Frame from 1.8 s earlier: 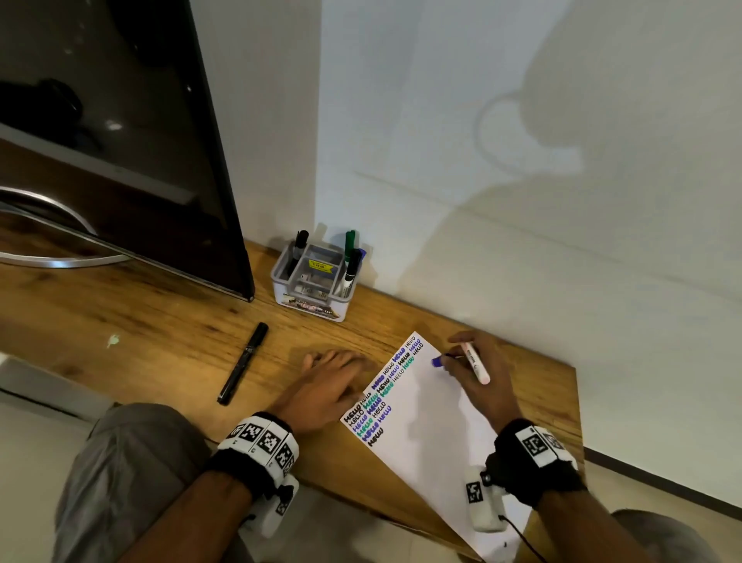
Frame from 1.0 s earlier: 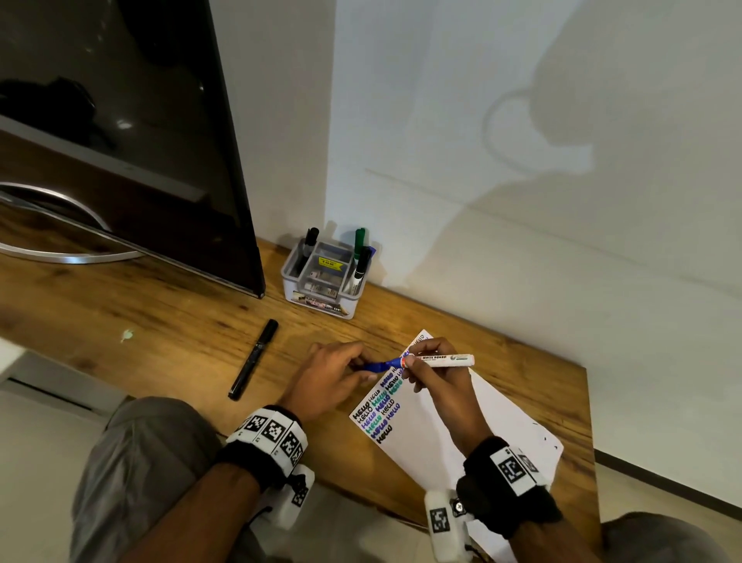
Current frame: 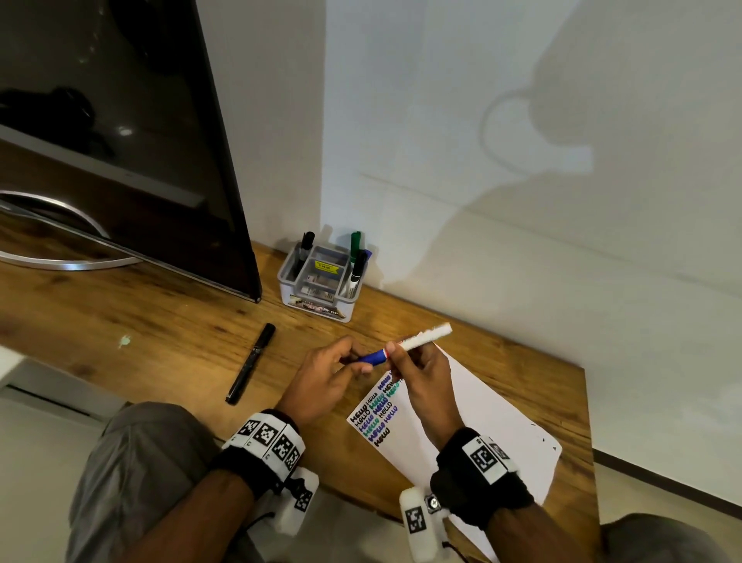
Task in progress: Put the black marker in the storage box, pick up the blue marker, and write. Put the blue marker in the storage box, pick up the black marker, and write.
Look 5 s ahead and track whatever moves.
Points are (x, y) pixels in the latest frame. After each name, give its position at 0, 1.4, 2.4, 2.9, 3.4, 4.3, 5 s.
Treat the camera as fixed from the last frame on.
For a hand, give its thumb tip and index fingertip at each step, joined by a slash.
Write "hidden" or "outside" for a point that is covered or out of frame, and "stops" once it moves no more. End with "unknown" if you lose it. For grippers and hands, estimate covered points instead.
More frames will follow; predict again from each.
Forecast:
white-barreled blue marker: (413, 342) (287, 275) stops
blue marker cap: (372, 358) (276, 270) stops
all-black marker: (250, 364) (246, 364) (364, 363) (381, 370) (386, 360) (476, 348) (523, 340)
black marker cap: (268, 332) (265, 328) (349, 339) (362, 361) (361, 354) (463, 359) (490, 370)
left hand: (369, 365)/(368, 362) (319, 350)/(316, 334) (354, 355)/(352, 333) (368, 367)/(365, 362) (363, 363)/(361, 354) (371, 397)/(383, 373) (364, 400)/(387, 373)
right hand: (390, 345)/(388, 353) (359, 275)/(357, 275) (368, 383)/(365, 368) (368, 371)/(371, 373) (373, 370)/(376, 360) (458, 366)/(462, 359) (527, 348)/(511, 337)

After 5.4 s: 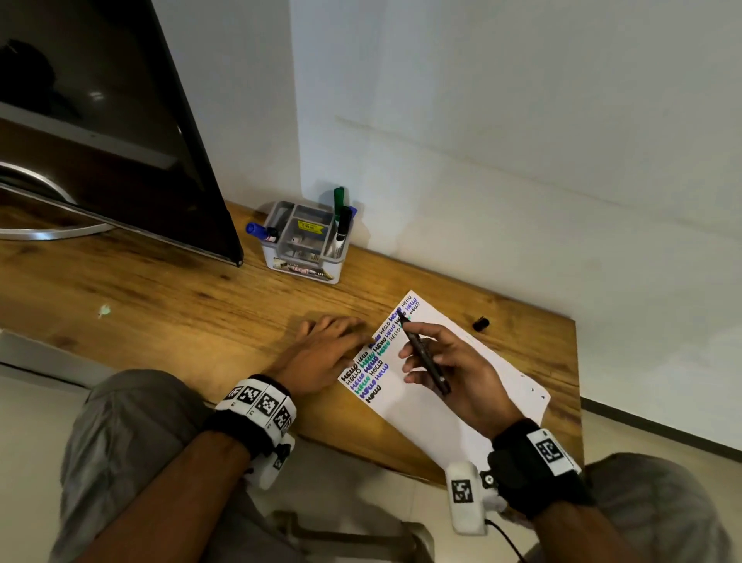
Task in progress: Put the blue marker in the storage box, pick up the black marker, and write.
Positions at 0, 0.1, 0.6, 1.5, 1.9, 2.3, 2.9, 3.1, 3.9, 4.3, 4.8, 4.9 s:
all-black marker: (424, 354) (421, 358) (422, 375) (421, 385) (424, 382) (425, 381) (426, 380) (428, 379) (430, 379) (430, 377) (444, 364) (463, 351)
right hand: (430, 356)/(406, 330) (427, 378)/(402, 333) (405, 377)/(401, 366) (397, 385)/(403, 379) (399, 384)/(405, 378) (400, 384)/(405, 375) (399, 383)/(405, 376) (399, 380)/(406, 371) (401, 382)/(408, 371) (402, 380)/(408, 370) (419, 366)/(419, 364) (437, 346)/(434, 341)

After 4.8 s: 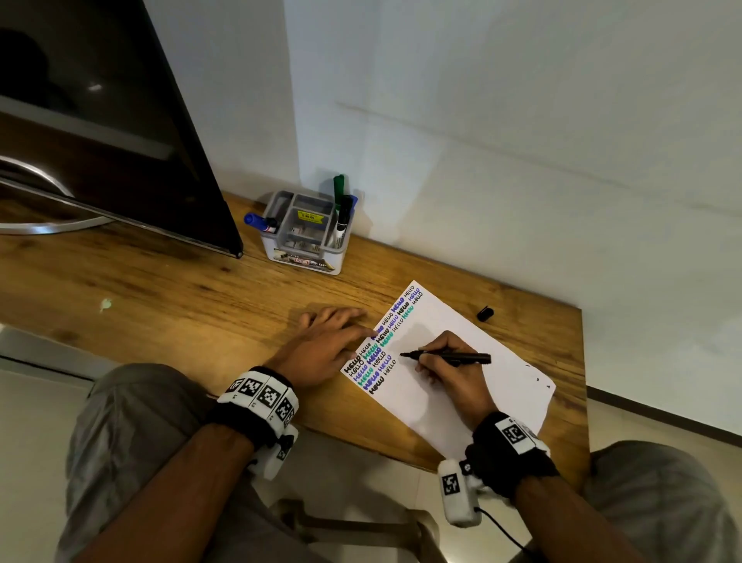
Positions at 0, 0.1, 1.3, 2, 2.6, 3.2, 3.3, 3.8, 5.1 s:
all-black marker: (448, 356) (467, 342) (401, 326) (398, 311) (393, 300) (384, 298) (382, 291) (345, 193) (278, 216)
black marker cap: (485, 313) (485, 313) (362, 326) (353, 320) (350, 313) (340, 309) (344, 313) hidden hidden
left hand: (356, 353)/(378, 329) (356, 353)/(378, 330) (366, 335)/(363, 324) (361, 329)/(360, 317) (358, 319)/(352, 316) (339, 317)/(340, 312) (349, 321)/(345, 316) (334, 299)/(332, 301) (328, 308)/(328, 303)
right hand: (423, 358)/(423, 356) (441, 338)/(438, 333) (375, 323)/(374, 306) (385, 313)/(384, 312) (379, 302)/(379, 305) (369, 297)/(371, 299) (369, 291)/(368, 298) (361, 202)/(353, 215) (333, 228)/(322, 201)

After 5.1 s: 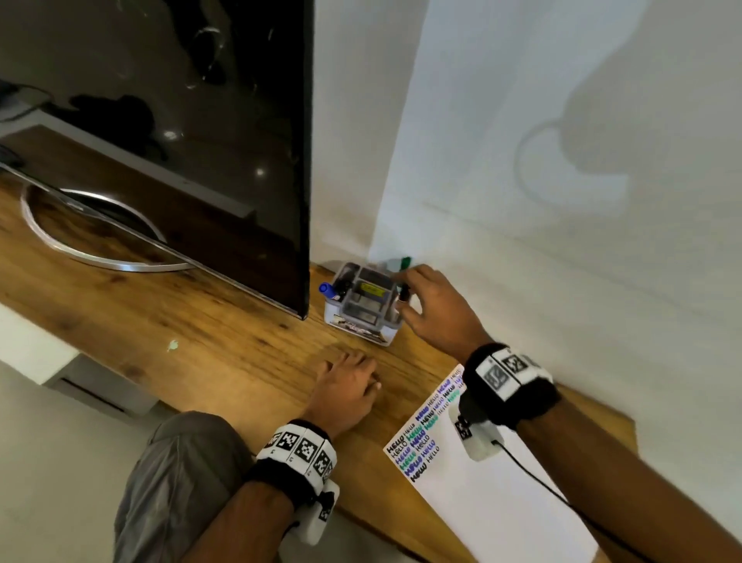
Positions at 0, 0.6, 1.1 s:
left hand: (379, 381)/(378, 374) (421, 466)/(403, 396) (430, 487)/(427, 416)
right hand: (398, 306)/(390, 280) (478, 495)/(488, 440) (491, 494)/(504, 437)

